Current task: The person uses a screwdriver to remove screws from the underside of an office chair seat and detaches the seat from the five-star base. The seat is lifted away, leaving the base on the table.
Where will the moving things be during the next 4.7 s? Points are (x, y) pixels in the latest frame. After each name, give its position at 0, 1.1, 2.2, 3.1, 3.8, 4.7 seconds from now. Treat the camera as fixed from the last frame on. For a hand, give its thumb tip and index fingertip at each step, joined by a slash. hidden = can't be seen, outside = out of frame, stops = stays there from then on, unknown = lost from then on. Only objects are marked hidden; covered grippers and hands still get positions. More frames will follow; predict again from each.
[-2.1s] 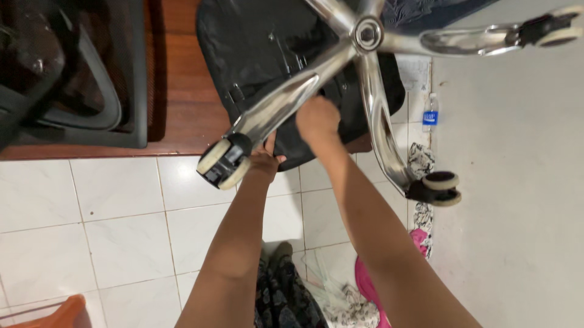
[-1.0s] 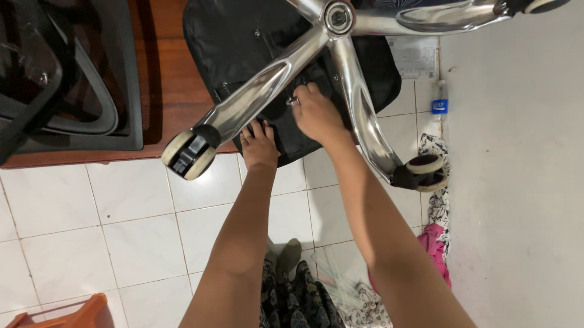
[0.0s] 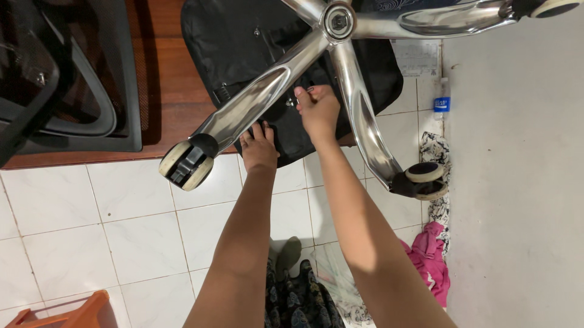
thin metal hex-key screwdriver: (306, 92) (300, 97) (307, 96) (300, 104) (298, 103) (297, 99)
right hand: (297, 89)/(308, 89) (306, 100)/(304, 98) (310, 96)/(305, 92) (294, 105)/(293, 100) (301, 98)/(301, 95) (304, 100)/(299, 94)

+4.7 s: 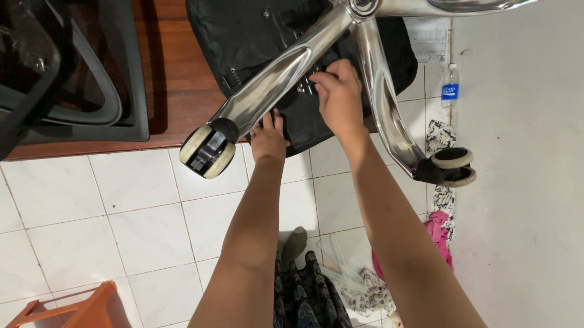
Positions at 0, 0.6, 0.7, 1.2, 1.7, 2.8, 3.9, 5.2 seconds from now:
right hand: (319, 85)/(314, 78) (318, 81)/(313, 63) (320, 82)/(310, 77) (323, 85)/(315, 71) (314, 82)/(316, 75) (323, 85)/(317, 80) (322, 88)/(319, 81) (315, 81)/(316, 74)

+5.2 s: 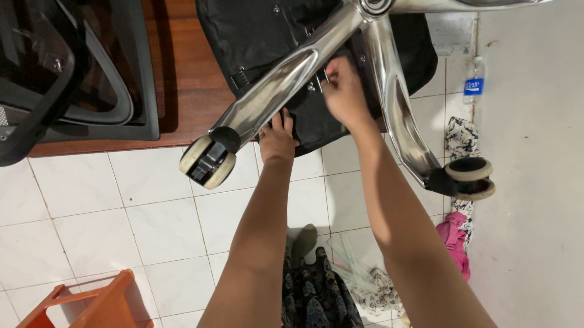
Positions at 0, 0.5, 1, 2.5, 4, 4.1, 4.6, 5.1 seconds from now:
thin metal hex-key screwdriver: (324, 80) (350, 95) (349, 96) (321, 113) hidden hidden outside (57, 52)
small silver screw: (311, 87) hidden hidden (308, 106) hidden hidden outside (47, 60)
right hand: (324, 78)/(325, 70) (309, 89)/(308, 79) (305, 85)/(303, 68) (309, 110)/(313, 103) unknown

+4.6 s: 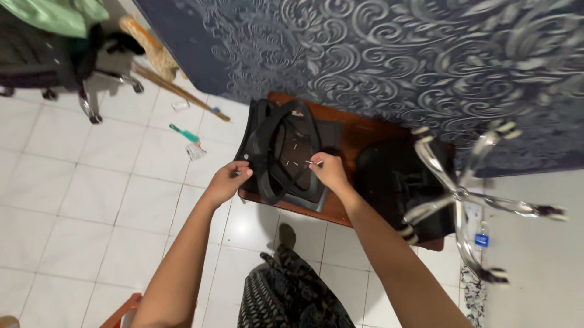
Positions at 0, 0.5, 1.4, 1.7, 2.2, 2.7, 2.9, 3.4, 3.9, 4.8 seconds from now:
chrome five-star chair base with casters: (461, 194) (461, 194) (461, 194) (461, 194) (461, 194) (461, 194) (461, 194) (461, 194) (461, 194) (493, 195)
thin metal hex-key screwdriver: (317, 163) (303, 165) (333, 231) (358, 284) outside (485, 288) (488, 259) (482, 222) (469, 215) (461, 232)
small silver screw: (308, 162) (296, 167) hidden hidden hidden hidden hidden hidden hidden hidden
left hand: (249, 171)/(246, 164) (269, 163)/(265, 158) (294, 235)/(299, 208) (340, 292)/(350, 271) outside (503, 320)/(492, 301) (457, 243)/(442, 240) (418, 237)/(399, 214) (448, 256)/(418, 227) (440, 245)/(428, 223)
right hand: (310, 164)/(313, 158) (301, 170)/(301, 162) (348, 219)/(349, 219) (364, 273)/(362, 273) outside/(476, 319) (502, 296)/(493, 297) (513, 267)/(505, 269) (501, 217)/(494, 222) (490, 208)/(483, 210) (472, 230)/(474, 229)

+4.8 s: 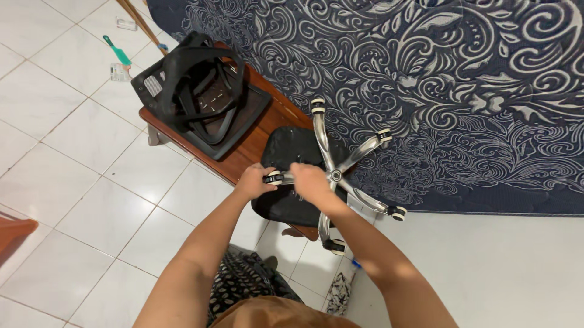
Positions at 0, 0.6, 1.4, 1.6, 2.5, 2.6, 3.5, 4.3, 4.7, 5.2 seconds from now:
chrome five-star chair base with casters: (335, 176) (337, 176) (337, 174) (336, 174) (336, 176) (336, 175) (335, 172) (332, 175) (326, 169) (312, 150)
thin metal hex-key screwdriver: (287, 173) (278, 175) (290, 175) (276, 176) (287, 174) (288, 173) (270, 171) (363, 201) (394, 223) (385, 229)
left hand: (274, 190)/(274, 169) (273, 191)/(275, 172) (272, 192)/(275, 172) (271, 192)/(274, 172) (272, 189)/(273, 169) (272, 189)/(274, 168) (270, 187)/(270, 169) (275, 177)/(279, 160) (319, 209)/(318, 189) (340, 268)/(334, 239)
right hand: (295, 174)/(296, 174) (285, 180)/(285, 177) (299, 172)/(302, 176) (280, 183)/(282, 181) (299, 168)/(300, 174) (299, 166)/(299, 175) (275, 181)/(273, 173) (372, 202)/(370, 207) (406, 227)/(404, 229) (401, 230)/(398, 222)

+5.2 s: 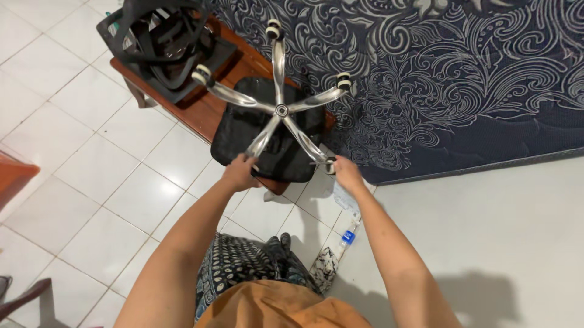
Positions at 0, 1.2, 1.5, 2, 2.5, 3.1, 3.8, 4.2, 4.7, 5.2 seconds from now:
thin metal hex-key screwdriver: (321, 162) (246, 114) (228, 98) (218, 100) (222, 98) (210, 105) (227, 105) (220, 106) (223, 106) (248, 117)
left hand: (260, 188)/(257, 160) (219, 113)/(212, 96) (215, 115)/(214, 98) (214, 121)/(215, 104) (212, 121)/(213, 103) (212, 120)/(215, 102) (210, 122)/(214, 107) (210, 122)/(216, 108) (211, 123)/(218, 108) (210, 113)/(217, 102)
right hand: (336, 162)/(336, 157) (258, 112)/(262, 118) (237, 96)/(243, 100) (223, 99)/(228, 98) (229, 90)/(234, 95) (217, 103)/(220, 105) (234, 100)/(238, 105) (227, 104)/(231, 108) (233, 104)/(235, 109) (258, 107)/(258, 117)

